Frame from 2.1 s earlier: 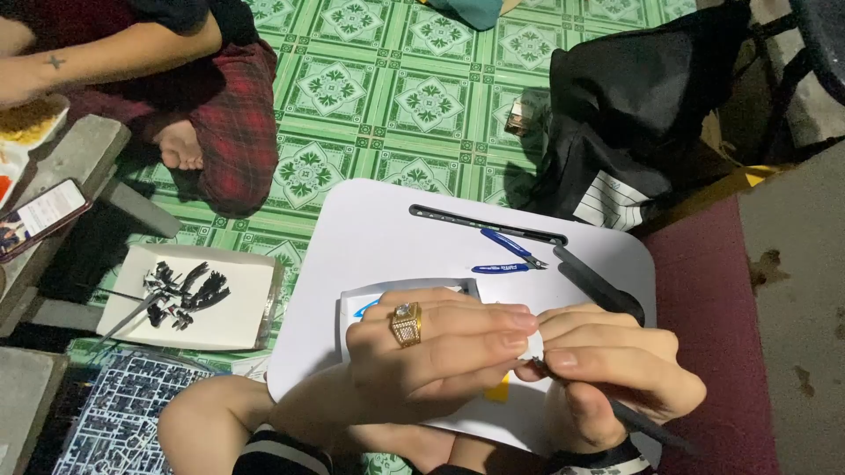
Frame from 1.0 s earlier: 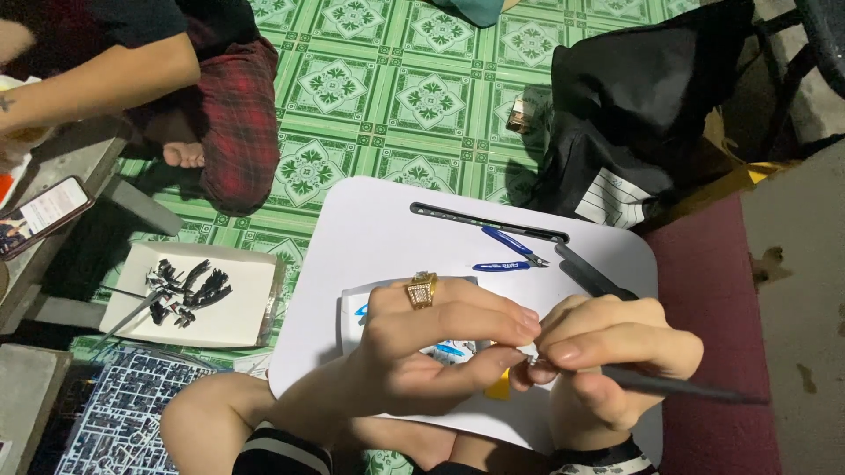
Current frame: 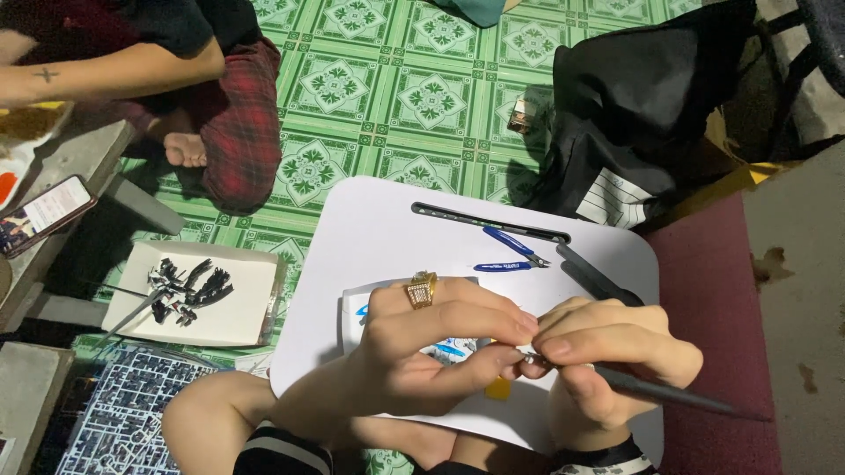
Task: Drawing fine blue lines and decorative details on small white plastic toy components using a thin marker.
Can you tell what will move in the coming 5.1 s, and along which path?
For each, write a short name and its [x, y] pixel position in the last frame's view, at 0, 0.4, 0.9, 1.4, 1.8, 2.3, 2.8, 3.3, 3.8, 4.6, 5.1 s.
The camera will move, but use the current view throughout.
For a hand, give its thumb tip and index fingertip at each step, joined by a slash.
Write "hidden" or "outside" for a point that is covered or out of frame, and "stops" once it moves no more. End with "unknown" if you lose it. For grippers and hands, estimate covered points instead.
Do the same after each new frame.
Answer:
thin black marker pen: [647, 389] [644, 389] [641, 386] [639, 384] [639, 389] [635, 393] [635, 394] [611, 418] [578, 424] [564, 427] [565, 425]
left hand: [514, 350]/[516, 335] [513, 354]/[516, 339] [513, 350]/[515, 335] [513, 352]/[513, 334] [522, 355]/[512, 340] [517, 353]/[508, 346] [520, 356]/[511, 349] [512, 351]/[495, 346] [513, 357]/[492, 349] [528, 383]/[502, 355] [519, 375]/[512, 366]
right hand: [569, 368]/[559, 346] [567, 372]/[560, 353] [569, 373]/[559, 349] [565, 371]/[556, 352] [579, 376]/[565, 351] [574, 382]/[562, 350] [568, 380]/[556, 355] [544, 383]/[558, 358] [519, 390]/[546, 371] [509, 393]/[539, 378] [509, 401]/[538, 380]

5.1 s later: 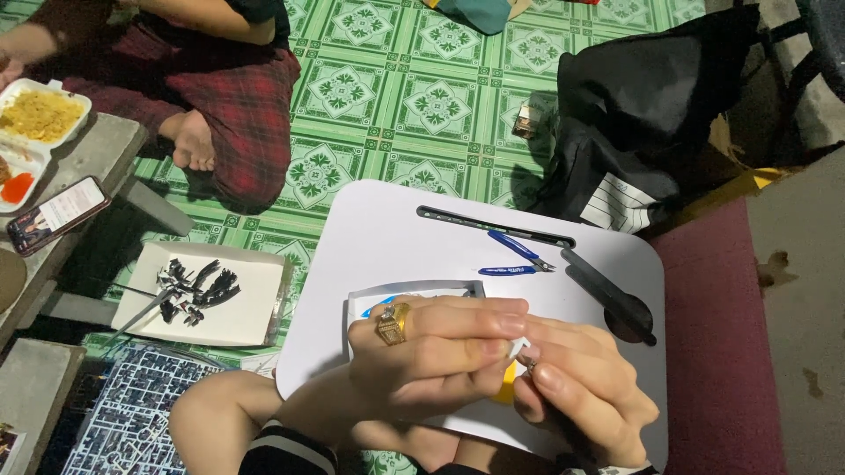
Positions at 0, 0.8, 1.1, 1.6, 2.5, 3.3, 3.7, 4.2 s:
thin black marker pen: [568, 427] [568, 424] [568, 422] [615, 420] [648, 388] [619, 386] [673, 241] [583, 204]
small white plastic toy part: [518, 347] [520, 345] [519, 344] [517, 330] [519, 328] [508, 307] [581, 137] [548, 151]
left hand: [522, 377]/[515, 367] [522, 379]/[517, 370] [521, 370]/[513, 364] [509, 338]/[499, 314] [515, 349]/[503, 317] [503, 337]/[478, 307] [507, 223]/[479, 184] [405, 187]/[379, 164]
right hand: [512, 404]/[541, 383] [514, 389]/[540, 374] [516, 380]/[538, 368] [586, 389]/[590, 353] [614, 347]/[595, 326] [533, 331]/[570, 308] [604, 164]/[632, 138] [554, 165]/[558, 152]

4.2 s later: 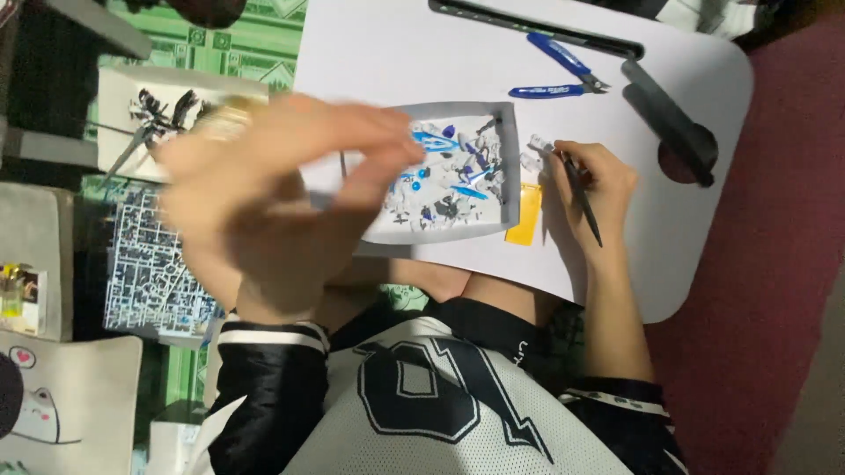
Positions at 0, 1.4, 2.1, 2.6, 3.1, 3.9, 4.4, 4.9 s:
thin black marker pen: [581, 198] [680, 73] [618, 294] [614, 437] [616, 471] outside [607, 465] [599, 469]
small white plastic toy part: hidden hidden [485, 282] [502, 363] [507, 392] [517, 395] [520, 398] [518, 403]
left hand: [409, 167]/[385, 137] [451, 66]/[441, 73] [477, 292]/[473, 276] [489, 377]/[487, 361] [503, 408]/[493, 391] [498, 409]/[502, 398] [499, 425]/[505, 412] [498, 431]/[500, 408]
right hand: [552, 162]/[556, 149] outside [573, 250]/[573, 238] [567, 383]/[580, 348] [575, 440]/[568, 403] [556, 448]/[562, 415] [552, 437]/[565, 406] [545, 443]/[559, 417]

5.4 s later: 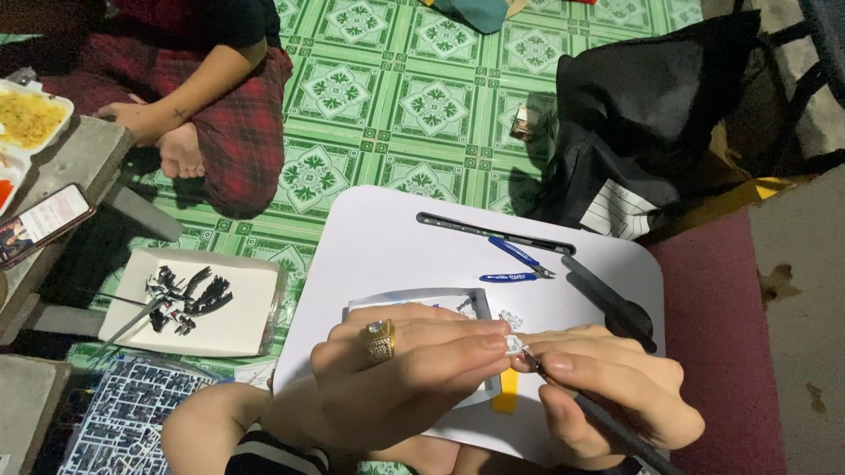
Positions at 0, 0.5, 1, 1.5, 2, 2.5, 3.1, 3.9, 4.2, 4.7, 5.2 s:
left hand: [497, 371]/[495, 349] [493, 366]/[499, 347] [494, 374]/[500, 349] [503, 409]/[498, 348] [496, 369]/[500, 346] [500, 418]/[505, 357] [498, 423]/[501, 353] [500, 440]/[505, 349] [502, 370]/[508, 355] [501, 369]/[502, 353] [495, 371]/[500, 354]
right hand: [546, 388]/[560, 360] [545, 389]/[555, 359] [543, 389]/[551, 363] [536, 384]/[546, 363] [533, 387]/[545, 364] [541, 388]/[550, 362] [537, 383]/[546, 360] stops

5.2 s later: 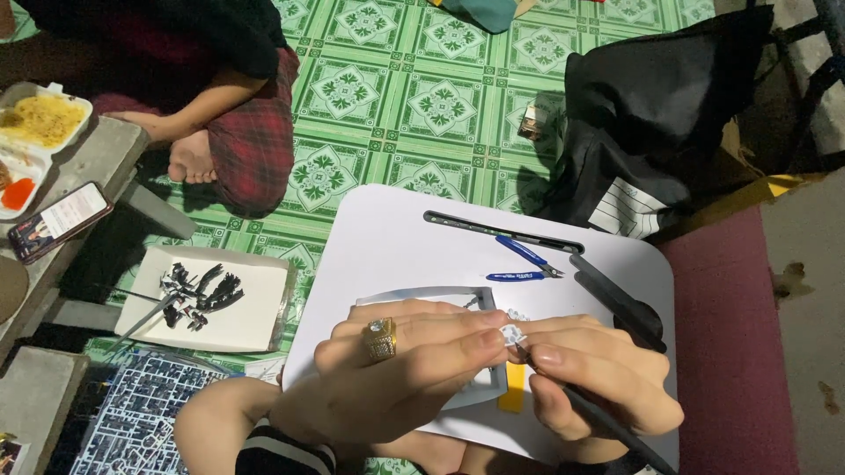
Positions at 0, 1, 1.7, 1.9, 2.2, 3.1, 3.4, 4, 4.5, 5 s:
thin black marker pen: [597, 414] [600, 416] [595, 415] [596, 415] [595, 415] [592, 418] [589, 417] [589, 418] [590, 416] [562, 423]
right hand: [533, 374]/[542, 351] [540, 378]/[550, 356] [530, 378]/[541, 358] [531, 380]/[539, 357] [531, 381]/[540, 358] [531, 379]/[536, 360] [526, 378]/[535, 359] [529, 379]/[534, 360] [536, 384]/[545, 361] [512, 393]/[534, 365]

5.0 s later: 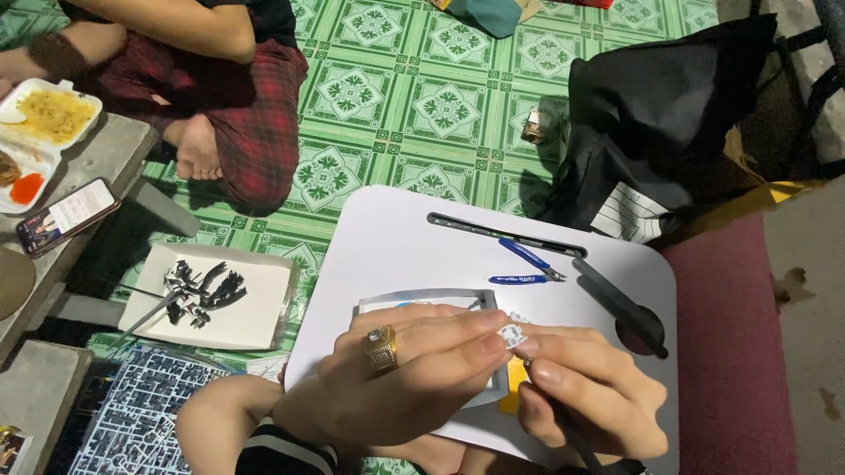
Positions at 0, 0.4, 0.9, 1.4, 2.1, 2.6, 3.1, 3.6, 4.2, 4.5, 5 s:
thin black marker pen: [568, 425] [565, 421] [569, 415] [568, 417] [568, 419] [574, 416] [618, 412] [637, 437] [627, 419] [616, 418] [608, 421]
left hand: [498, 365]/[498, 345] [499, 366]/[496, 348] [503, 359]/[496, 350] [500, 361]/[499, 347] [497, 359]/[496, 352] [500, 366]/[499, 349] [508, 367]/[505, 348] [501, 360]/[508, 354] [521, 370]/[510, 340] [508, 373]/[513, 348] [504, 378]/[509, 347]
right hand: [518, 393]/[541, 366] [514, 387]/[538, 367] [519, 382]/[542, 358] [516, 367]/[542, 361] [517, 375]/[538, 362] [529, 376]/[547, 355] [568, 389]/[567, 357] [616, 398]/[620, 346] [579, 394]/[579, 358] [563, 385]/[569, 359] [555, 387]/[563, 357]

